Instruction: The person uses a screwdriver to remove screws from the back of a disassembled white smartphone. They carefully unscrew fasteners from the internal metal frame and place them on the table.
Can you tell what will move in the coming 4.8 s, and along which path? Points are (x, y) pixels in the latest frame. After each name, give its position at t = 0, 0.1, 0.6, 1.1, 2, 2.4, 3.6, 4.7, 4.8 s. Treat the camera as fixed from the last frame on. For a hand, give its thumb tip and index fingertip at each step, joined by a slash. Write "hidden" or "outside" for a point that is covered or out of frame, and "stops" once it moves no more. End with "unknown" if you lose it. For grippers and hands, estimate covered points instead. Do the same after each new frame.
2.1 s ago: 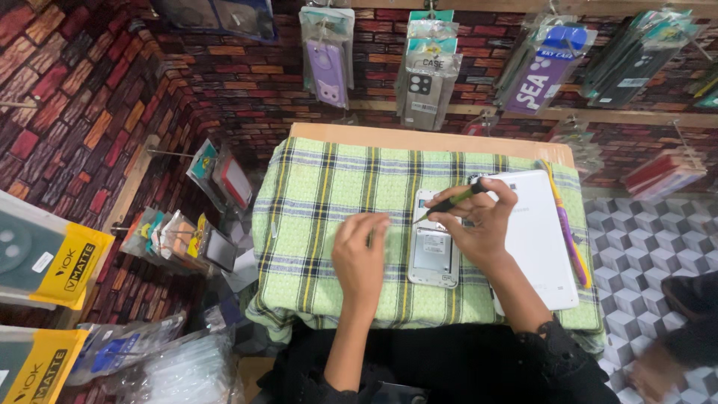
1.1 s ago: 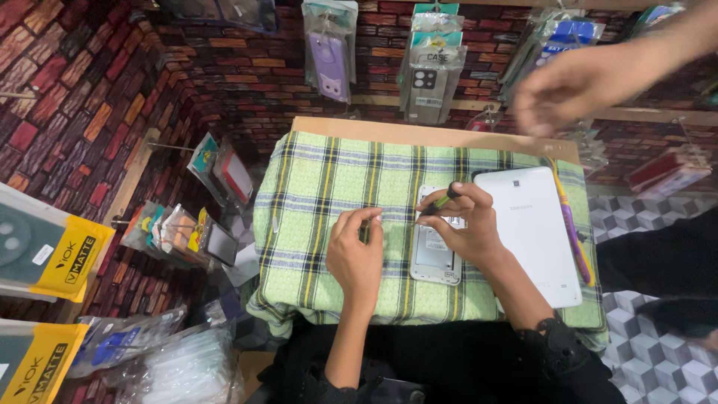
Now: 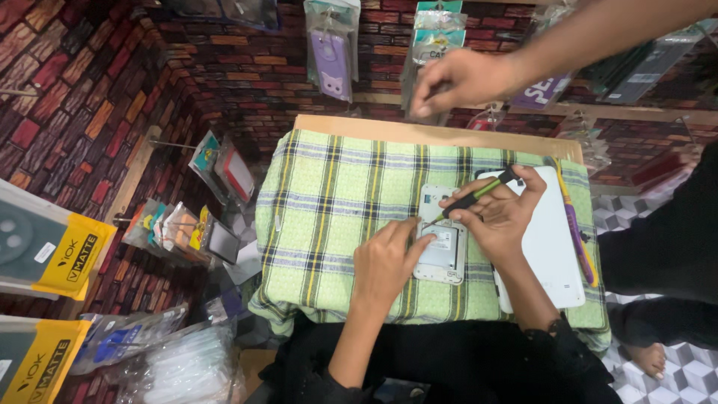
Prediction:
green and black screwdriver: (470, 199) (469, 199) (468, 200) (463, 200) (472, 182) (474, 182) (471, 183) stops
left hand: (430, 236)/(416, 224) (425, 234)/(417, 227) (422, 233)/(418, 231) (420, 229)/(404, 205) (351, 217)/(350, 208) (347, 216)/(342, 202) (355, 219)/(352, 218) (369, 230)/(362, 208) (370, 228)/(366, 210)
right hand: (452, 210)/(509, 166) (450, 213)/(504, 170) (450, 212)/(503, 172) (451, 206)/(497, 180) (469, 186)/(498, 161) (460, 185)/(498, 164) (460, 187)/(495, 167) (469, 195)/(497, 165) (458, 187)/(490, 157)

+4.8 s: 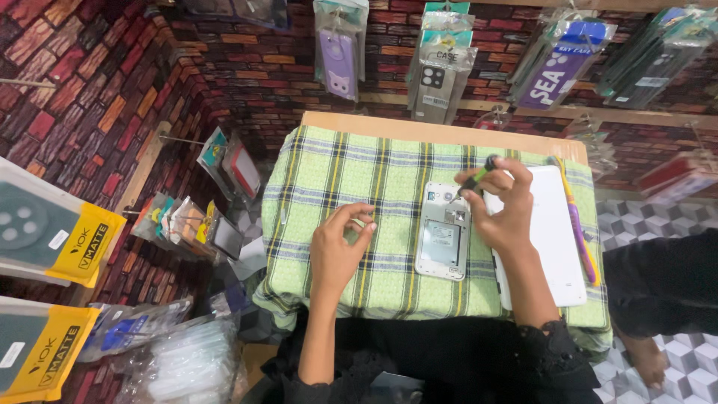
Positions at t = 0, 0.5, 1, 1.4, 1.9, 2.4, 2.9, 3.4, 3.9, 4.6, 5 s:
green and black screwdriver: (472, 181) (476, 183) (474, 180) (476, 179) (488, 190) (484, 192) (483, 194) (503, 178) (508, 167) (503, 176) (504, 179)
left hand: (374, 226)/(371, 208) (371, 226)/(375, 218) (399, 227)/(392, 223) (421, 197)/(425, 189) (437, 210)/(433, 202) (438, 211)/(437, 203) (441, 213)/(438, 205) (436, 204)/(416, 170) (414, 193)/(408, 177) (449, 216)/(447, 198) (446, 212)/(445, 206)
right hand: (462, 187)/(495, 157) (458, 184)/(506, 159) (459, 181)/(498, 157) (451, 187)/(503, 159) (461, 195)/(528, 175) (458, 198)/(519, 176) (456, 200)/(517, 180) (482, 180)/(535, 166) (487, 172)/(538, 145) (489, 180)/(556, 149) (488, 183)/(553, 154)

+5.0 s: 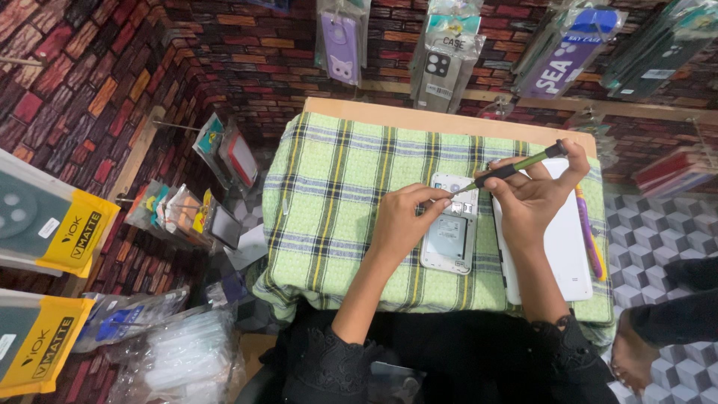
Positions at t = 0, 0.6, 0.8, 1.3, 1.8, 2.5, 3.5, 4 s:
green and black screwdriver: (507, 171) (509, 175) (506, 177) (517, 164) (514, 162) (503, 162) stops
left hand: (447, 203)/(446, 198) (446, 202)/(447, 196) (445, 202)/(448, 196) (434, 192)/(433, 180) (426, 186)/(429, 179) (348, 177)/(342, 162) (319, 187)/(326, 175) (322, 186)/(332, 175)
right hand: (490, 175)/(557, 146) (488, 180)/(562, 156) (485, 183)/(554, 159) (495, 167)/(550, 151) (493, 167)/(549, 139) (497, 166)/(535, 142) (485, 171)/(520, 144) (490, 166)/(527, 140)

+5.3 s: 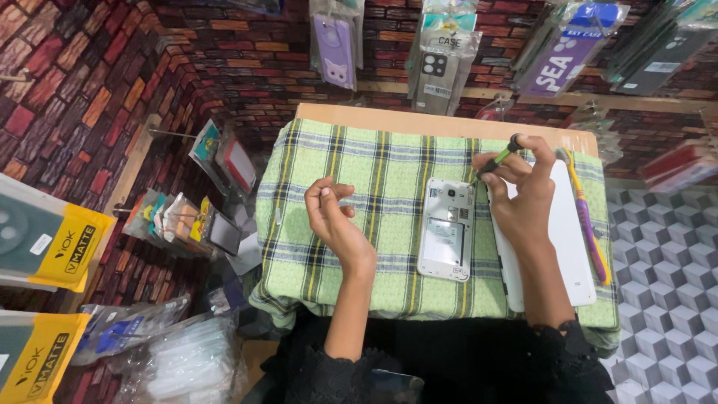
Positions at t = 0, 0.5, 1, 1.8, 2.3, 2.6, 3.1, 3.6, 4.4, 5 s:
green and black screwdriver: (496, 162) (508, 162) (517, 163) (511, 163) (502, 170) (507, 174) (492, 186) (490, 187) (493, 180) (474, 162)
left hand: (324, 191)/(333, 179) (326, 190)/(334, 178) (348, 188)/(355, 182) (368, 211)/(366, 208) (394, 200)/(393, 198) (432, 196)/(432, 193) (432, 200)/(434, 199) (431, 200)/(432, 200) (415, 187)/(424, 188) (403, 186)/(415, 186)
right hand: (487, 170)/(521, 136) (488, 167)/(540, 140) (494, 165)/(554, 146) (488, 167)/(544, 147) (481, 175)/(546, 153) (480, 178)/(554, 158) (468, 191)/(535, 169) (466, 192)/(530, 171) (475, 184)/(532, 161) (466, 166)/(502, 145)

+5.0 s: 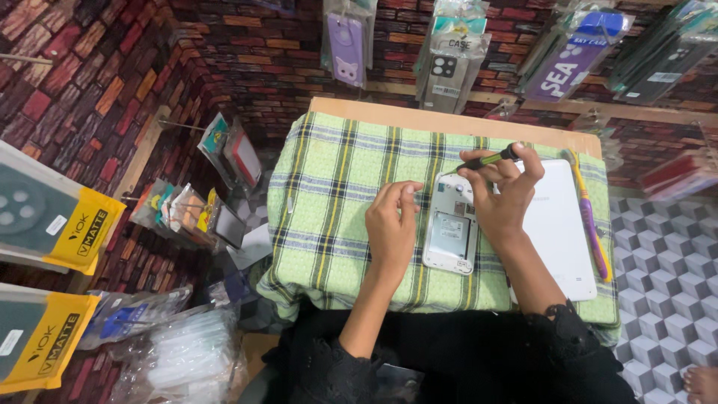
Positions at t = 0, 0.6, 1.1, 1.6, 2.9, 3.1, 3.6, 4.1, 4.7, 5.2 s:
green and black screwdriver: (479, 163) (479, 163) (459, 146) (465, 148) (466, 154) (471, 153) (482, 161) (477, 167) stops
left hand: (409, 184)/(420, 185) (411, 186)/(421, 186) (410, 187)/(420, 187) (410, 189)/(418, 190) (408, 191)/(416, 192) (407, 192)/(416, 192) (439, 205)/(431, 189) (432, 204)/(433, 195) (434, 205)/(431, 183) (438, 205)/(433, 183)
right hand: (471, 167)/(507, 147) (471, 167)/(509, 145) (455, 154)/(481, 114) (461, 158)/(489, 121) (458, 157)/(491, 124) (463, 156)/(500, 126) (476, 166)/(525, 133) (467, 174)/(513, 139) (472, 174)/(519, 141) (470, 180)/(517, 146)

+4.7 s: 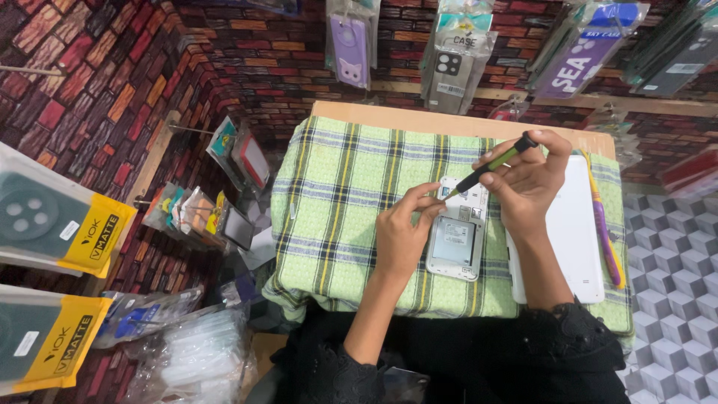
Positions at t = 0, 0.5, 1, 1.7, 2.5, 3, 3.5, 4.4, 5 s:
green and black screwdriver: (487, 168) (486, 171) (503, 164) (525, 205) (522, 208) (522, 208) (517, 209) (513, 208) (511, 209)
left hand: (441, 205)/(438, 183) (445, 205)/(439, 184) (449, 203)/(429, 162) (435, 195)/(429, 175) stops
right hand: (479, 173)/(528, 140) (477, 180)/(526, 145) (500, 167)/(552, 129) (517, 214)/(562, 186) (512, 218)/(553, 189) (514, 217)/(556, 188) (514, 212)/(557, 187) (509, 228)/(542, 198) (494, 226)/(538, 195)

